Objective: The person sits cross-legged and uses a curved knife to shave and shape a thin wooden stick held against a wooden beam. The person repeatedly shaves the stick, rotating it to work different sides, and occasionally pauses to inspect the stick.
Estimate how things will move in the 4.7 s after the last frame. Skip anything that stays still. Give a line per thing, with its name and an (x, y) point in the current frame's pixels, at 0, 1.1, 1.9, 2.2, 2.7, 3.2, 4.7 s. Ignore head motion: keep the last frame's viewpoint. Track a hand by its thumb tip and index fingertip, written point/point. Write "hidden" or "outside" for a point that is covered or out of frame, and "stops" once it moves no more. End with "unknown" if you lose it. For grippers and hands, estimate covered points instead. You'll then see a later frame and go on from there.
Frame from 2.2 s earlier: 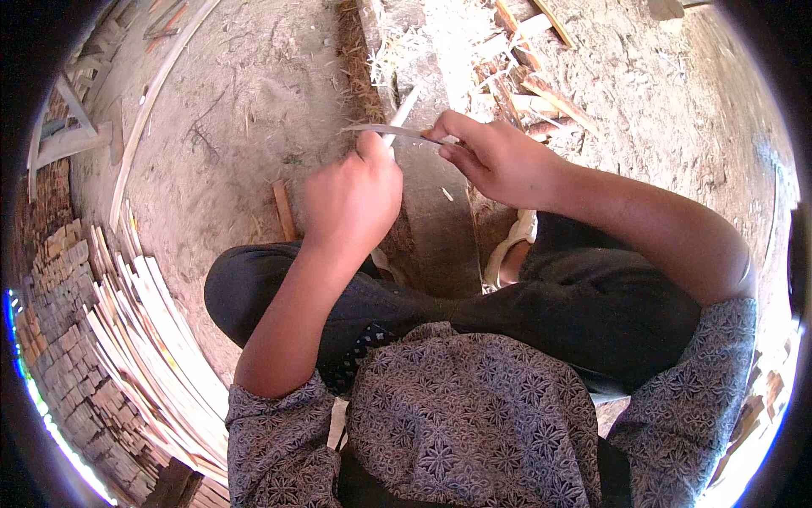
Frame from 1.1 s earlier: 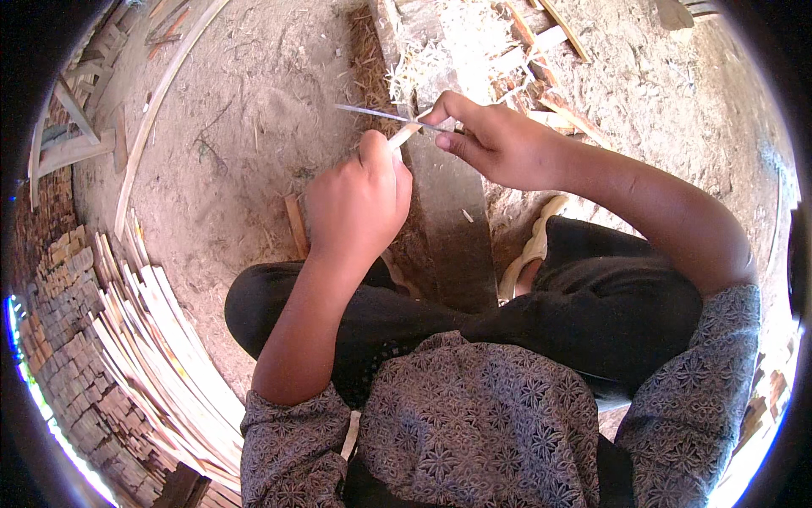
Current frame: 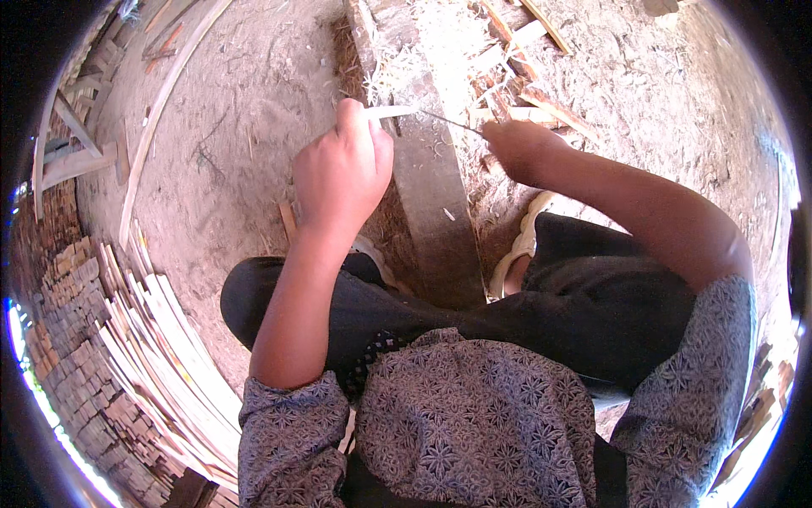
thin pale wooden stick: (387, 112) (380, 119) (376, 113) (374, 112) (376, 112) (374, 115) (368, 117)
dark-handled knife: (462, 126) (452, 125) (394, 94) (481, 114) (449, 111) (419, 95) (393, 108)
left hand: (371, 126)/(353, 124) (366, 130)/(354, 133) (355, 125)/(345, 130) (354, 120)/(342, 127) (359, 121)/(346, 128) (358, 126)/(348, 133) (357, 125)/(344, 139)
right hand: (489, 152)/(490, 139) (481, 142)/(486, 133) (439, 115)/(445, 103) (498, 132)/(500, 119) (480, 136)/(483, 124) (461, 128)/(466, 116) (444, 131)/(449, 122)

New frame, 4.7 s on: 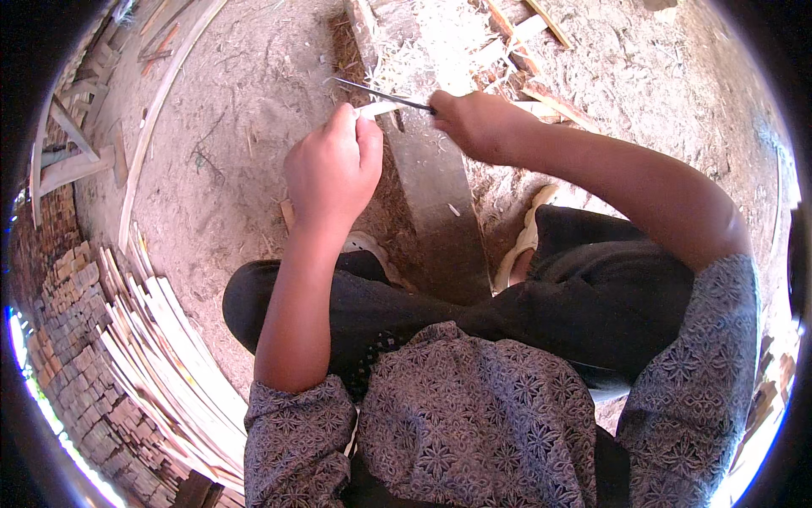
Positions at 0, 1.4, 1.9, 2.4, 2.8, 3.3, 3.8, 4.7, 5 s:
dark-handled knife: (401, 100) (455, 106) (453, 108) (475, 112) (470, 106) (472, 110) (477, 118) (481, 117) (403, 102)
right hand: (453, 124)/(458, 115) (483, 124)/(486, 114) (488, 128)/(491, 116) (507, 128)/(506, 115) (496, 121)/(500, 112) (500, 128)/(502, 118) (498, 128)/(501, 116) (510, 133)/(511, 125) (456, 119)/(459, 107)

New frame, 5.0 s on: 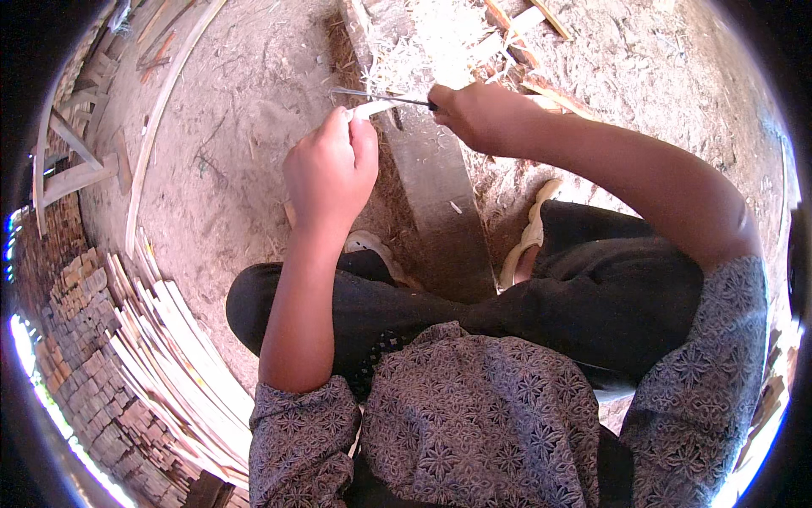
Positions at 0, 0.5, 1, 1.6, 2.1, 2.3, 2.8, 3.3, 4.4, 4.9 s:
dark-handled knife: (401, 100) (430, 100) (459, 93) (433, 82) (480, 86) (369, 81) (368, 81) (367, 94) (422, 91) (370, 96)
left hand: (361, 117)/(353, 132) (354, 114)/(346, 131) (353, 115)/(345, 130) (347, 118)/(336, 133) (357, 119)/(345, 132) (356, 119)/(344, 132) (356, 118)/(343, 129) (354, 117)/(344, 130) (367, 116)/(354, 124) (360, 117)/(348, 120)
right hand: (455, 115)/(458, 103) (464, 118)/(472, 106) (497, 110)/(497, 100) (463, 102)/(461, 88) (491, 99)/(492, 88) (427, 104)/(427, 90) (431, 104)/(435, 93) (430, 109)/(433, 96) (460, 109)/(467, 101) (419, 118)/(426, 104)

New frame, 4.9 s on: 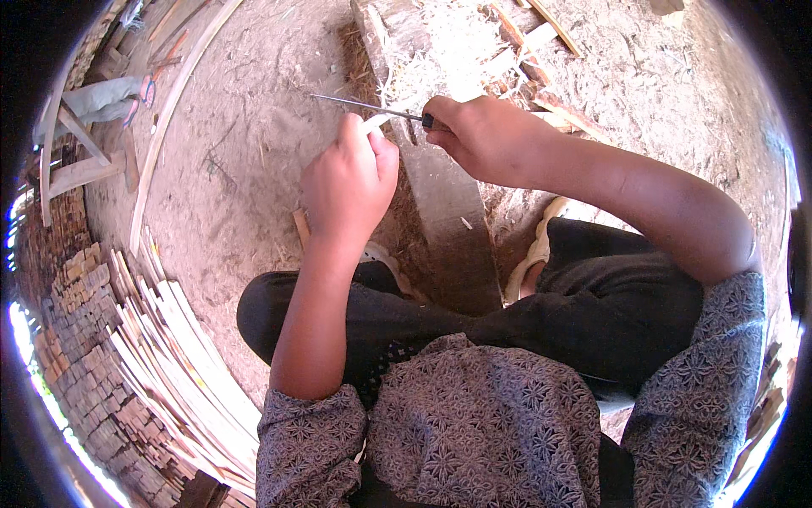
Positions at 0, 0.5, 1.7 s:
dark-handled knife: (387, 112) (469, 103) (422, 106)
right hand: (435, 136)/(441, 122) (503, 130)/(503, 120) (486, 128)/(490, 117)

